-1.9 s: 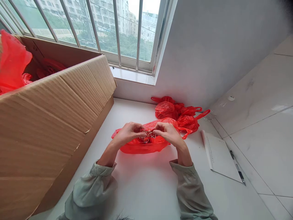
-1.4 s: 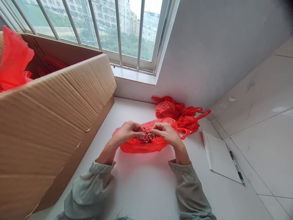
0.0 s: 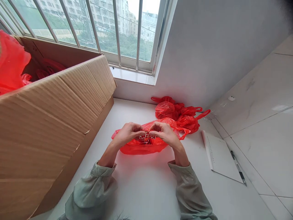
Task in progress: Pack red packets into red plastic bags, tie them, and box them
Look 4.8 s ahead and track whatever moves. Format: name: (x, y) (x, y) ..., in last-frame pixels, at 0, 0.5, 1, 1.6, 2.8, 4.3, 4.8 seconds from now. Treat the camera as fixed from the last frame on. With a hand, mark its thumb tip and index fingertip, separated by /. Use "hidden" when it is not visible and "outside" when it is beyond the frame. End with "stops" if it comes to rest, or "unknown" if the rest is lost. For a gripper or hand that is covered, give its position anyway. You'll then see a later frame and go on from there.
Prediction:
red plastic bag: (144, 145) (144, 145) (147, 140) (146, 140) (147, 146) stops
red and white patterned packet: (147, 136) (150, 135) (158, 136) (157, 135) (157, 142) stops
dark red packet: hidden hidden (148, 145) (149, 144) (148, 134) stops
left hand: (149, 134)/(142, 138) (144, 140)/(143, 140) (145, 145)/(144, 148) (144, 143)/(146, 148) (148, 139)/(144, 139) (147, 141)/(149, 139) (144, 139)/(148, 139)
right hand: (149, 132)/(150, 134) (153, 134)/(154, 136) (164, 132)/(161, 136) (163, 132)/(160, 134) (152, 136)/(149, 134) (154, 139)/(150, 136) (154, 136)/(154, 136)

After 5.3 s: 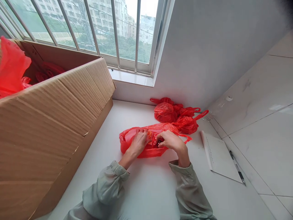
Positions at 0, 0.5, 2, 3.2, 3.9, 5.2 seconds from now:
red and white patterned packet: hidden hidden hidden (145, 136) (151, 136) (150, 132)
orange packet: (149, 136) (147, 132) (150, 140) (158, 137) (159, 140) (159, 140)
left hand: (150, 139)/(149, 136) (145, 134)/(151, 133) (148, 135)/(149, 139) (140, 138)/(145, 136) (149, 136)/(149, 139) (149, 131)/(151, 134)
right hand: (161, 146)/(157, 147) (163, 144)/(159, 147) (152, 135)/(152, 136) (162, 134)/(157, 132) (153, 134)/(152, 137) (151, 133)/(151, 134)

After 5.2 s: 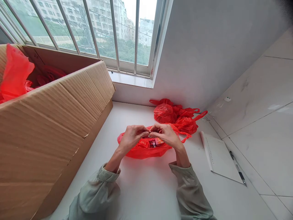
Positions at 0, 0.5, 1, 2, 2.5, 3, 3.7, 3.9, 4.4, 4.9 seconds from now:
red and white patterned packet: (150, 133) (155, 136) (157, 137) (150, 139) (148, 142) stops
red packet with gold print: hidden hidden hidden (142, 137) (146, 135) (148, 136) (147, 134) (147, 134) (147, 134) (148, 139)
right hand: (151, 134)/(150, 135) (158, 135)/(159, 137) (160, 136)/(160, 138) (153, 135)/(150, 134) (149, 134)/(149, 137) (151, 133)/(153, 136) (149, 132)/(152, 136) (149, 132)/(151, 136) (149, 131)/(151, 135) (152, 139)/(149, 138)

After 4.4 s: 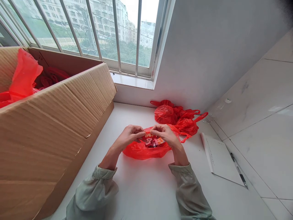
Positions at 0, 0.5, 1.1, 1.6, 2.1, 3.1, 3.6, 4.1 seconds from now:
red plastic bag: (146, 149) (145, 146) (148, 146) (148, 147) (151, 146) (155, 155) (156, 162) (153, 165)
red packet with gold print: (148, 134) (149, 140) (143, 140) (144, 141) hidden hidden hidden hidden
left hand: (148, 134)/(147, 137) (130, 136)/(130, 129) (135, 126)/(137, 129) (141, 127)/(141, 125) (145, 125)/(146, 135) (115, 112)/(121, 124) (157, 138)/(154, 132) unknown
right hand: (150, 131)/(152, 135) (152, 139)/(150, 139) (164, 131)/(162, 133) (145, 134)/(147, 137) (170, 126)/(169, 122) (209, 127)/(218, 126) (174, 139)/(174, 138) (156, 143)/(151, 129)

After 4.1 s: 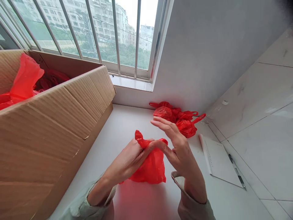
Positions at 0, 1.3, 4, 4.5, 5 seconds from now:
red plastic bag: (149, 165) (146, 169) (25, 99) hidden hidden
red plastic bag: (186, 128) (186, 128) (186, 128) (186, 128) (180, 128)
right hand: (153, 144)/(149, 130) (152, 141)/(143, 134) (32, 56)/(36, 57) (164, 103)/(162, 102) (183, 132)/(182, 125)

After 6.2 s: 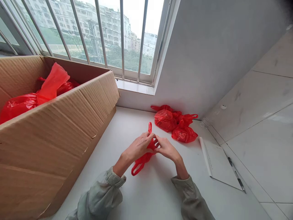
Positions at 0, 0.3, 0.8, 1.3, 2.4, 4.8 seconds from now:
red plastic bag: (146, 153) (146, 147) (158, 151) (152, 147) (145, 151) (147, 154)
right hand: (155, 151)/(149, 140) (162, 142)/(156, 139) (163, 146)/(158, 141) (177, 140)/(177, 142) (154, 151)/(154, 157) (150, 155)/(147, 149)

